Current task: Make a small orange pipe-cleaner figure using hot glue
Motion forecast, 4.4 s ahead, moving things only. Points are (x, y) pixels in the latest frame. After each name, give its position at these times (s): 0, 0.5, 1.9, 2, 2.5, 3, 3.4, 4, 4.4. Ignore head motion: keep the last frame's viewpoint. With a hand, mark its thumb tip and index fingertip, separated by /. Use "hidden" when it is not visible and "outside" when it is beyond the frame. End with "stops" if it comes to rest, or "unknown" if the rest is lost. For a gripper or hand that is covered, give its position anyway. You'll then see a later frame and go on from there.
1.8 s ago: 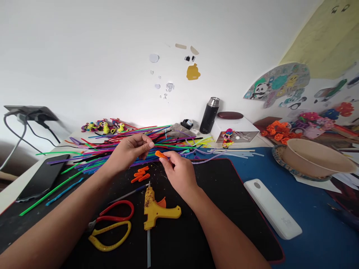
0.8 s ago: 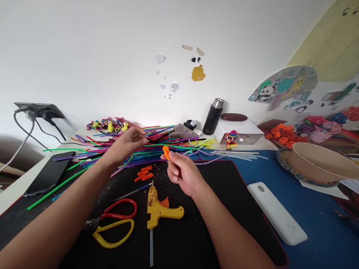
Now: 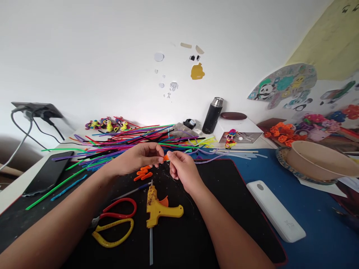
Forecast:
orange pipe-cleaner figure: (166, 158) (166, 153) (168, 152) (167, 152) (168, 154) (167, 154) (150, 136) (126, 123) (118, 121)
left hand: (166, 161)/(163, 160) (166, 153)/(161, 153) (170, 154)/(173, 149) (170, 154)/(172, 149) (171, 157)/(174, 153) (171, 159)/(171, 155) (152, 139)/(153, 137) (125, 124)/(132, 122) (116, 119)/(123, 118)
right hand: (167, 150)/(169, 160) (171, 147)/(169, 157) (173, 146)/(172, 155) (173, 146)/(172, 155) (170, 149)/(172, 157) (169, 149)/(172, 157) (156, 155)/(157, 163) (158, 227)/(158, 200) (163, 217)/(160, 206)

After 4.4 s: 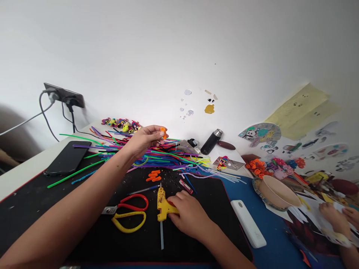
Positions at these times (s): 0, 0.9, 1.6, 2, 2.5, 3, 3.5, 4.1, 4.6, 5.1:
orange pipe-cleaner figure: (164, 133) (163, 138) (172, 148) (174, 148) (175, 149) (175, 150) (174, 149) (174, 147) stops
yellow hot glue gun: (164, 206) (189, 159) (190, 158) (191, 157) (189, 158) stops
left hand: (167, 133)/(165, 132) (166, 139)/(163, 137) (175, 149)/(171, 148) (177, 150)/(173, 148) (179, 151)/(175, 149) (179, 151)/(175, 150) (178, 150)/(174, 148) (178, 149)/(173, 147) stops
right hand: (170, 214)/(167, 205) (188, 160)/(183, 163) (192, 156)/(180, 164) (193, 155)/(182, 166) (192, 156)/(182, 170) stops

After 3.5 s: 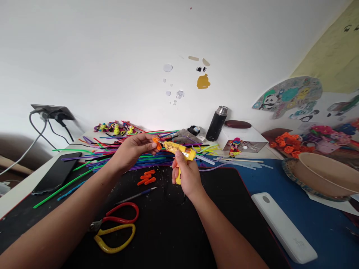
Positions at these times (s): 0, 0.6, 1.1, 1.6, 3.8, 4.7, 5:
orange pipe-cleaner figure: (156, 143) (155, 141) (154, 140) (153, 140) (111, 113) (105, 113) (110, 114)
yellow hot glue gun: (179, 152) (177, 152) (177, 153) (178, 152) (166, 165) (168, 190) (163, 195)
left hand: (159, 145)/(158, 143) (159, 143)/(156, 141) (158, 143)/(154, 140) (157, 140)/(154, 139) (113, 114)/(115, 112) (106, 114)/(109, 111) (111, 116)/(114, 114)
right hand: (177, 149)/(173, 169) (175, 150)/(172, 171) (174, 150)/(173, 170) (175, 150)/(174, 170) (157, 170)/(161, 176) (165, 199)/(171, 192) (166, 187)/(165, 184)

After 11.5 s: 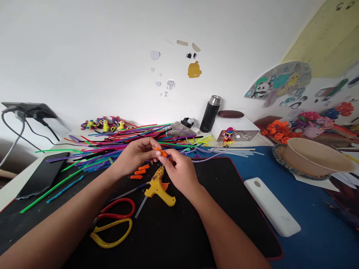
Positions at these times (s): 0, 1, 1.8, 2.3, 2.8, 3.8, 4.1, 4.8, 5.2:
orange pipe-cleaner figure: (162, 153) (160, 154) (162, 152) (164, 151) (166, 150) (175, 143) (172, 144) (168, 147) (168, 147)
left hand: (164, 152)/(160, 151) (162, 153)/(163, 148) (166, 156)/(156, 156) (157, 140)/(145, 160) (157, 139)/(162, 137) (94, 117)/(88, 117) (144, 134)/(140, 141) (153, 156)/(154, 155) (151, 150)/(154, 152)
right hand: (160, 156)/(160, 155) (161, 153)/(162, 158) (162, 152)/(164, 156) (164, 150)/(166, 153) (166, 149)/(167, 152) (176, 144)/(181, 150) (172, 146)/(177, 152) (169, 147)/(172, 152) (170, 147)/(174, 153)

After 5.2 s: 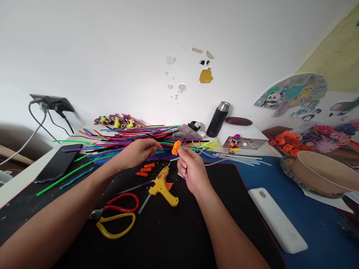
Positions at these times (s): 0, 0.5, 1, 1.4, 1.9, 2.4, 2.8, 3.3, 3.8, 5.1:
orange pipe-cleaner figure: (176, 148) (170, 151) (193, 140) (181, 146) (167, 152) (182, 144) (181, 145) (175, 147) (163, 159) (165, 150)
left hand: (159, 150)/(161, 152) (169, 162)/(166, 163) (98, 109)/(88, 120) (158, 155)/(156, 149) (172, 164)/(173, 166) (155, 135)/(151, 146) (157, 140)/(156, 145) (134, 137)/(131, 144) (128, 149)/(132, 152) (168, 154)/(171, 157)
right hand: (178, 148)/(180, 154) (172, 150)/(174, 156) (192, 140)/(200, 155) (182, 145)/(189, 158) (169, 152)/(172, 160) (182, 145)/(189, 157) (183, 145)/(189, 158) (178, 147)/(180, 155) (165, 156)/(165, 163) (168, 152)/(166, 157)

